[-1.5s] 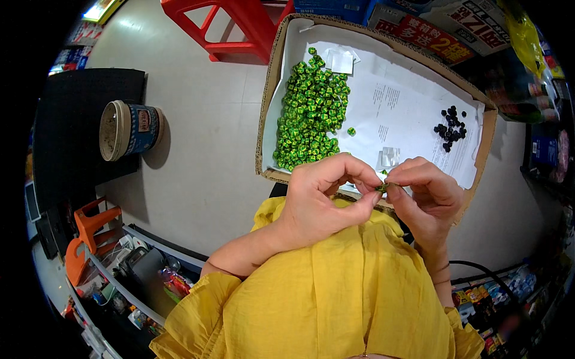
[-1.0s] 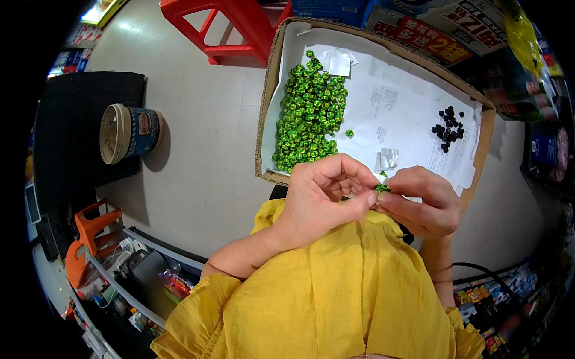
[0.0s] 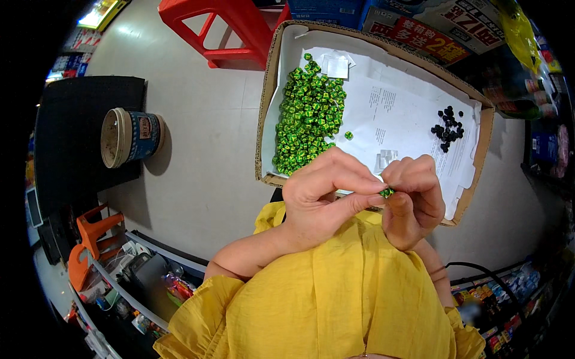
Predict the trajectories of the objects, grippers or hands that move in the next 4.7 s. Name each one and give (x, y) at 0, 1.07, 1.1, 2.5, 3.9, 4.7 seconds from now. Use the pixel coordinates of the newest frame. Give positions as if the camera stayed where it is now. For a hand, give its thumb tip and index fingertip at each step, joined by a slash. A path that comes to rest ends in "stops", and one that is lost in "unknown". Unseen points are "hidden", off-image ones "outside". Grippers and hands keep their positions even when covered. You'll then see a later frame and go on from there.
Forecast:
green foil-wrapped bead: (386, 192) (374, 173) (373, 178) (375, 193) (376, 207) (379, 192)
left hand: (374, 201)/(377, 186) (365, 174)/(362, 164) (363, 173)/(360, 163) (370, 198)/(353, 167) (369, 208)/(364, 175) (366, 195)/(365, 174)
right hand: (385, 192)/(396, 186) (375, 184)/(382, 170) (373, 187)/(381, 170) (375, 197)/(379, 180) (377, 214)/(379, 201) (377, 198)/(385, 187)

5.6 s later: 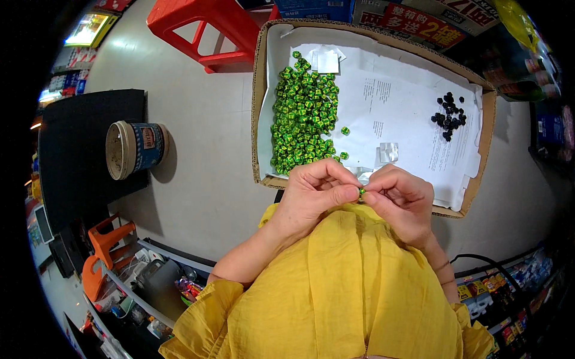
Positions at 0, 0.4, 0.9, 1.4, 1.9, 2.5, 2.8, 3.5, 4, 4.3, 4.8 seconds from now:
green and silver foil wrapper: (388, 153) (387, 153) (388, 155) (404, 154) (399, 162) (392, 160) (392, 157) (388, 168) (390, 174) (386, 175) (384, 180)
small black bead: hidden hidden hidden hidden hidden (428, 153) (394, 160) (387, 173) (388, 179) (387, 180) (384, 185)
left hand: (356, 190)/(355, 182) (319, 122)/(321, 114) (370, 148)/(372, 142) (394, 150)/(395, 141) (397, 163)/(396, 147) (385, 159)/(380, 145) (388, 159)/(383, 145) (383, 172)/(378, 151) (384, 186)/(381, 161) (385, 189)/(381, 161) (382, 193)/(378, 166)
right hand: (366, 198)/(367, 194) (397, 154)/(396, 152) (397, 153)/(405, 149) (412, 156)/(417, 147) (408, 163)/(411, 163) (430, 159)/(436, 155) (396, 169)/(404, 163) (393, 188)/(397, 185) (388, 188)/(398, 176) (392, 184)/(395, 178) (389, 189)/(389, 177)

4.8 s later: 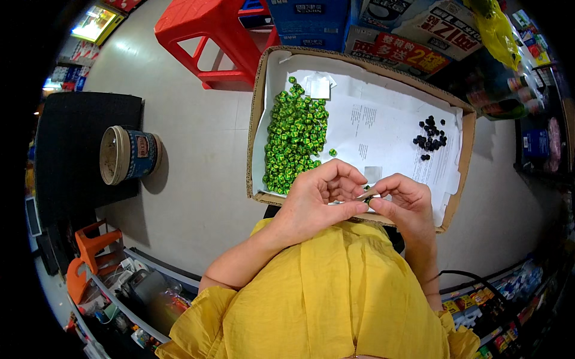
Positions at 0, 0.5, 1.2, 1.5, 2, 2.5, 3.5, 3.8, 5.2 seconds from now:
green and silver foil wrapper: (367, 196) (360, 196) (372, 188) (368, 186) (361, 183) (370, 191) (369, 206) (365, 200) (370, 206)
left hand: (365, 208)/(362, 184) (359, 201)/(356, 178) (361, 193)/(356, 176) (360, 188)/(351, 173) (354, 185)/(346, 171) (359, 187)/(356, 164) (363, 209)/(361, 199) (359, 201)/(360, 196) (363, 211)/(370, 198)
right hand: (372, 204)/(372, 194) (376, 207)/(373, 201) (368, 197)/(374, 185) (368, 197)/(377, 182) (367, 201)/(366, 182) (374, 195)/(376, 189) (372, 208)/(373, 203) stops

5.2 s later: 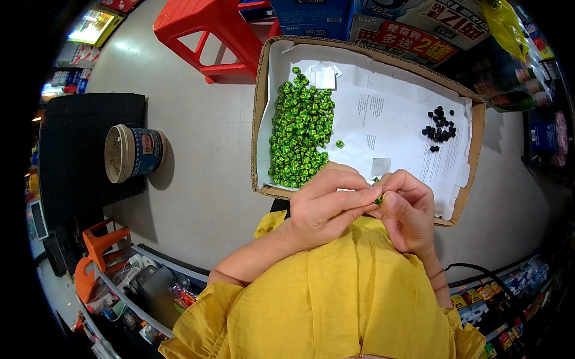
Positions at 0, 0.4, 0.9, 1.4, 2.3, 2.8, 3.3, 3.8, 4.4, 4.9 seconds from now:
green and silver foil wrapper: (378, 199) (373, 198) (371, 191) (363, 194) (366, 207) (358, 187) (358, 185) (359, 191) (367, 194) (369, 194)
left hand: (371, 204)/(378, 191) (367, 207)/(371, 188) (365, 194)/(362, 180) (354, 199)/(350, 187) (356, 206)/(353, 191) (349, 178)/(350, 179) (349, 179)/(349, 186) (352, 182)/(350, 185) (358, 191)/(360, 187) (355, 202)/(357, 194)
right hand: (386, 196)/(381, 194) (381, 188)/(373, 193) (377, 195)/(380, 193) (371, 209)/(370, 193) (363, 216)/(377, 202) (360, 199)/(372, 178) (357, 198)/(364, 186) (361, 199)/(365, 192) (368, 200)/(375, 188) (372, 206)/(370, 189)

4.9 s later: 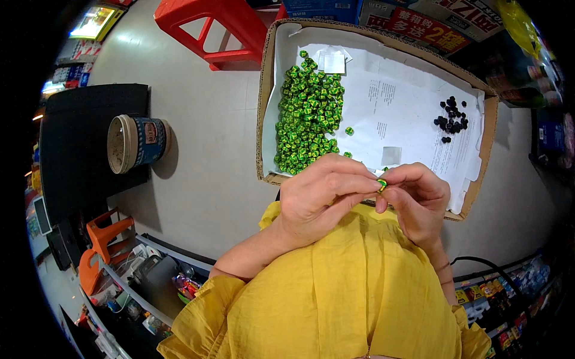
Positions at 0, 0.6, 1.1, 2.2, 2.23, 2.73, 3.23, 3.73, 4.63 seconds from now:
left hand: (366, 193)/(369, 185) (369, 196)/(355, 177) (369, 190)/(371, 175) (366, 194)/(368, 183) (366, 195)/(367, 184) (365, 192)/(367, 183) (368, 194)/(370, 182) (378, 203)/(380, 176) (314, 120)/(315, 107)
right hand: (385, 197)/(383, 180) (381, 197)/(384, 181) (390, 184)/(383, 181) (378, 197)/(387, 181) (378, 196)/(386, 181) (382, 197)/(387, 184) (385, 197)/(386, 180) (391, 191)/(391, 184) (409, 159)/(415, 152)

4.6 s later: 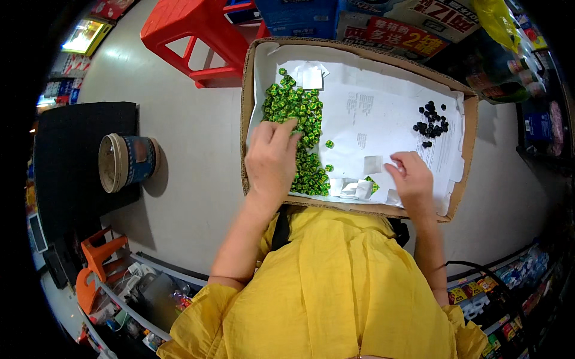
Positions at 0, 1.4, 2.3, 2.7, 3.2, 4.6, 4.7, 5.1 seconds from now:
green and silver foil wrapper: (374, 164) (379, 159) (378, 172) (375, 176) (375, 188) (378, 189) (379, 188) (373, 192)
small black bead: hidden (426, 148) (379, 174) (374, 176) (374, 189) (375, 191) (376, 190) hidden
left hand: (294, 135)/(294, 123) (372, 159)/(371, 150) (374, 169)/(374, 174) (373, 175)/(373, 174) (372, 190)/(370, 186) (370, 190)/(369, 187) (371, 195)/(369, 188) (369, 198)/(371, 184)
right hand: (390, 166)/(395, 159) (426, 153)/(430, 153) (385, 184)/(393, 176) (386, 188)/(393, 178) (383, 194)/(388, 191) (383, 192)/(391, 179) (377, 197)/(383, 184) (379, 199)/(382, 192)

